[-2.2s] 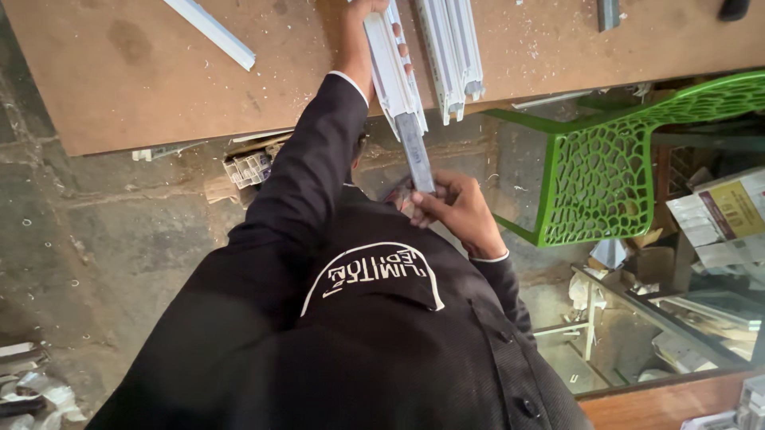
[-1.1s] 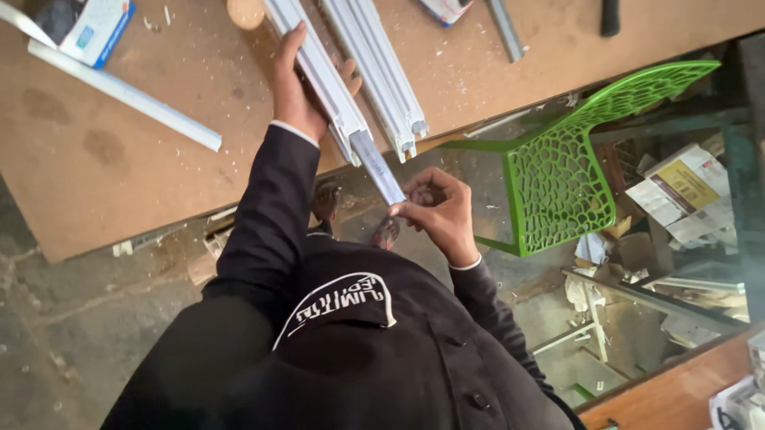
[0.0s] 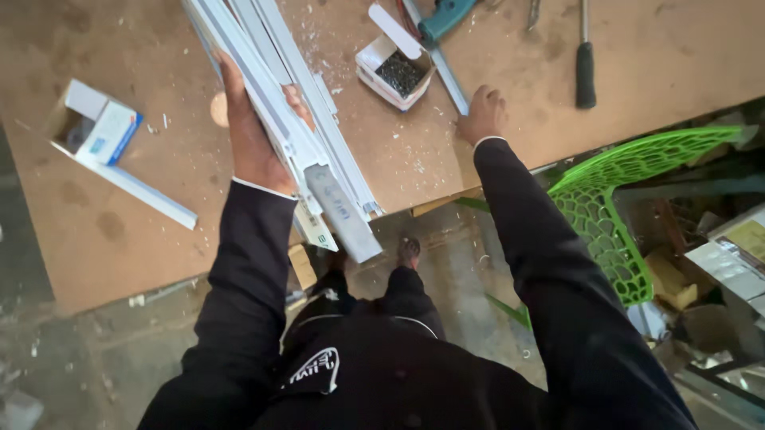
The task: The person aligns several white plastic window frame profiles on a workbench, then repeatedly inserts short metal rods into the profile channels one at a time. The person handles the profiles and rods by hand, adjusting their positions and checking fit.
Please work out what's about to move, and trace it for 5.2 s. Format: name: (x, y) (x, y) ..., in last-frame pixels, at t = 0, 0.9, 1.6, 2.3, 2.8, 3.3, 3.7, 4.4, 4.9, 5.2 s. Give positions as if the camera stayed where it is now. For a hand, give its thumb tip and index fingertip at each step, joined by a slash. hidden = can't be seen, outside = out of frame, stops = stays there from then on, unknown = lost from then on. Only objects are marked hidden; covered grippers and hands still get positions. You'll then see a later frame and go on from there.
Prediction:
white plastic window profile: (265, 102) (265, 108) (235, 141) (223, 102) (263, 103) (285, 96) (289, 93) (269, 93) (266, 65) (286, 82)
grey metal reinforcement rod: (342, 213) (372, 209) (327, 212) (353, 192) (377, 173) (368, 142) (374, 141) (351, 145) (375, 123) (373, 133)
grey metal reinforcement rod: (439, 60) (456, 184) (407, 220) (314, 201) (326, 211) (399, 219) (421, 408) (402, 231) (300, 198) outside
left hand: (212, 60)/(268, 60) (217, 60)/(254, 70) (169, 101)/(199, 99) (173, 68)/(228, 57) (184, 57)/(223, 64) (215, 51)/(251, 57) (218, 53)/(261, 48) (204, 52)/(247, 58) (215, 52)/(253, 27) (223, 37)/(268, 35)
right hand: (459, 117)/(477, 88) (452, 289)/(449, 292) (358, 364)/(362, 361) (339, 338)/(351, 333) (342, 338)/(363, 330) (352, 335)/(366, 337) (335, 357)/(355, 358) (345, 341)/(353, 345) (317, 337)/(331, 319) (346, 344)/(349, 352)

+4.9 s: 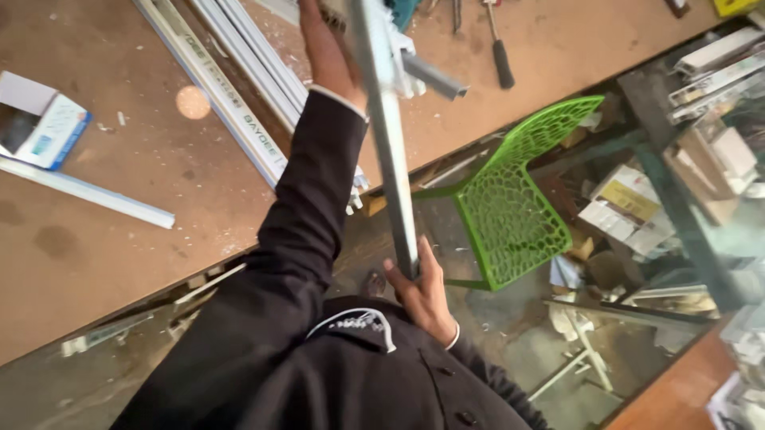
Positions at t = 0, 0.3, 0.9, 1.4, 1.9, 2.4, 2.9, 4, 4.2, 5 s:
white plastic window profile: (341, 24) (358, 40) (359, 50) (364, 46) (367, 49) (368, 50) (360, 54) (313, 73) (187, 49) (252, 139)
grey metal reinforcement rod: (386, 131) (595, 252) (510, 193) (533, 204) (603, 284) (593, 248) (607, 226) (636, 271) (683, 225) (367, 229)
left hand: (302, 5)/outside outside (313, 6)/(346, 13) (314, 7)/(345, 12) (316, 6)/(346, 11) (326, 8)/(349, 8) (306, 13)/(343, 23) (293, 52)/(316, 59) (278, 117)/(282, 120) (223, 120)/(269, 121)
right hand: (393, 270)/(402, 252) (438, 256)/(442, 262) (414, 272)/(421, 270) (416, 264)/(423, 268) (449, 259)/(453, 271) (434, 257)/(441, 261) (514, 258)/(513, 244) (551, 285)/(544, 269) (576, 289)/(572, 276) (444, 322)/(446, 316)

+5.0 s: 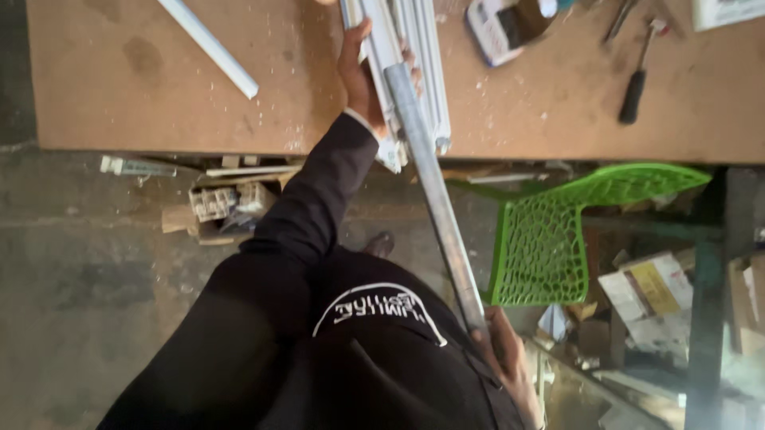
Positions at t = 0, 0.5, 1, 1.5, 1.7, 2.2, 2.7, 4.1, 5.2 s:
white plastic window profile: (380, 54) (396, 80) (399, 82) (421, 84) (429, 83) (435, 78) (432, 79) (440, 83) (425, 78)
grey metal reinforcement rod: (436, 201) (444, 257) (438, 254) (658, 247) (625, 137) (507, 65) (624, 105) (488, 252) (462, 254)
left hand: (363, 18)/(404, 42) (359, 21)/(402, 47) (360, 23)/(402, 48) (381, 25)/(411, 39) (400, 20)/(420, 43) (411, 11)/(438, 38) (391, 10)/(432, 33) (391, 20)/(432, 41) (378, 20)/(420, 47)
right hand: (475, 326)/(476, 320) (472, 401)/(477, 395) (480, 403)/(483, 398) (512, 270)/(572, 265) (469, 205)/(535, 178) (443, 137)/(480, 116) (487, 145)/(530, 137) (487, 383)/(479, 376) (467, 401)/(475, 372)

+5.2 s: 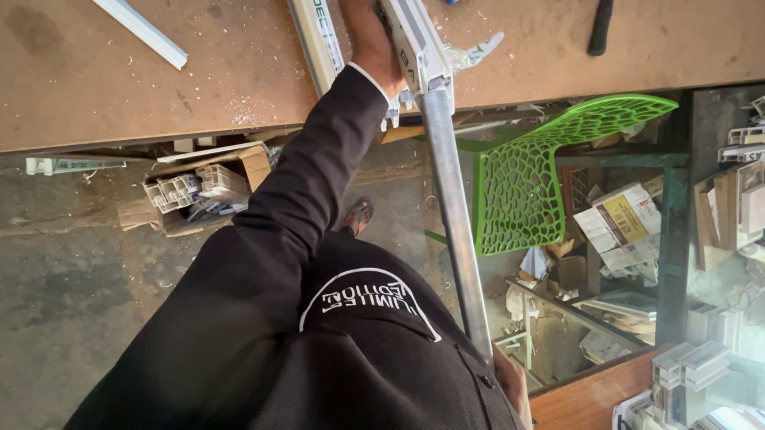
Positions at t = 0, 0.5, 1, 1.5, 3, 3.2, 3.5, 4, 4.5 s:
white plastic window profile: (415, 42) (416, 48) (415, 45) (418, 45) (414, 50) (408, 51) (403, 60) (377, 65) (377, 59)
left hand: outside/(406, 6) outside/(410, 4) outside/(413, 8) outside/(414, 12) outside/(409, 14) outside/(393, 9) outside/(397, 22) (344, 6)/(373, 29) (353, 8)/(379, 26)
right hand: (476, 365)/(480, 337) (475, 363)/(477, 340) (473, 366)/(474, 341) (472, 366)/(473, 340) (478, 372)/(479, 348) (477, 377)/(478, 354) (483, 372)/(482, 354) (491, 350)/(490, 342) (477, 316)/(480, 317)

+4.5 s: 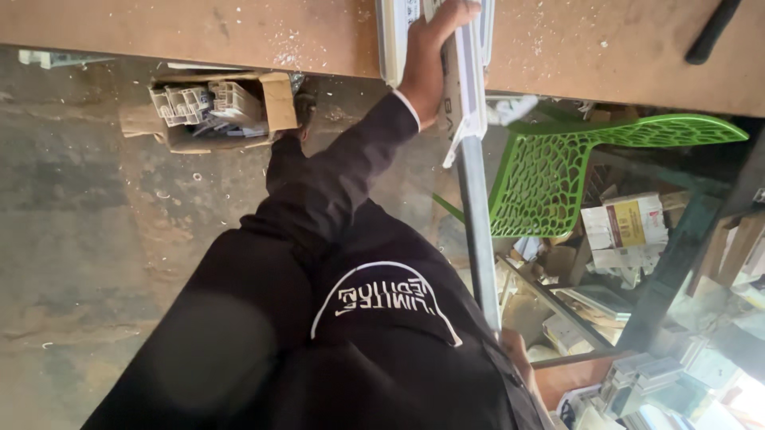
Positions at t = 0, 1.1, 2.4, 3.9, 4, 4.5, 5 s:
white plastic window profile: (464, 74) outside outside outside outside outside outside
grey metal reinforcement rod: (480, 236) (448, 198) (440, 187) (419, 185) (421, 183) (418, 174) (395, 179)
left hand: (456, 12)/(475, 33) (394, 18)/(432, 40) (399, 49)/(433, 72) (393, 70)/(428, 94) (402, 68)/(438, 91) (446, 90)/(402, 47) (435, 79)/(397, 31)
right hand: (484, 330)/(485, 329) (444, 255)/(449, 241) (422, 194)/(429, 188) (405, 215)/(413, 210) (407, 212)/(413, 207) (411, 191)/(419, 194) (391, 196)/(395, 199)

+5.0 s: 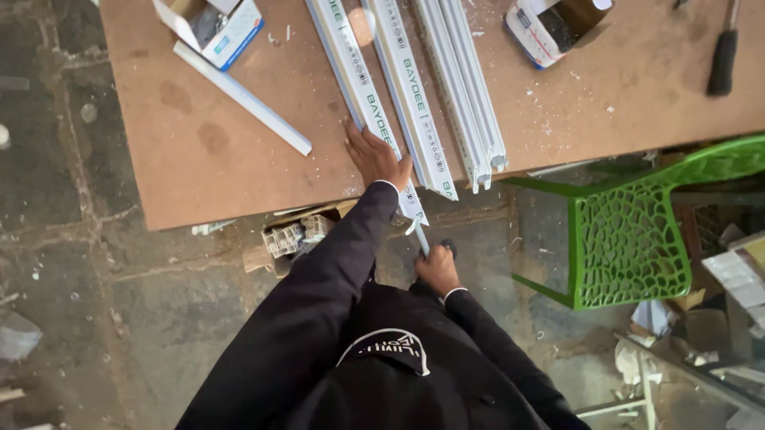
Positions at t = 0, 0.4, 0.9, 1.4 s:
white plastic window profile: (362, 96) (360, 97) (340, 94) (361, 153)
grey metal reinforcement rod: (422, 239) (427, 262) (413, 275) (408, 273)
left hand: (410, 148)/(364, 124) (405, 146)/(358, 118) (370, 119)/(330, 100) (353, 111)/(318, 94)
right hand: (421, 255)/(426, 258) (432, 301)/(436, 301) (438, 344)/(439, 336) (434, 353)/(435, 343)

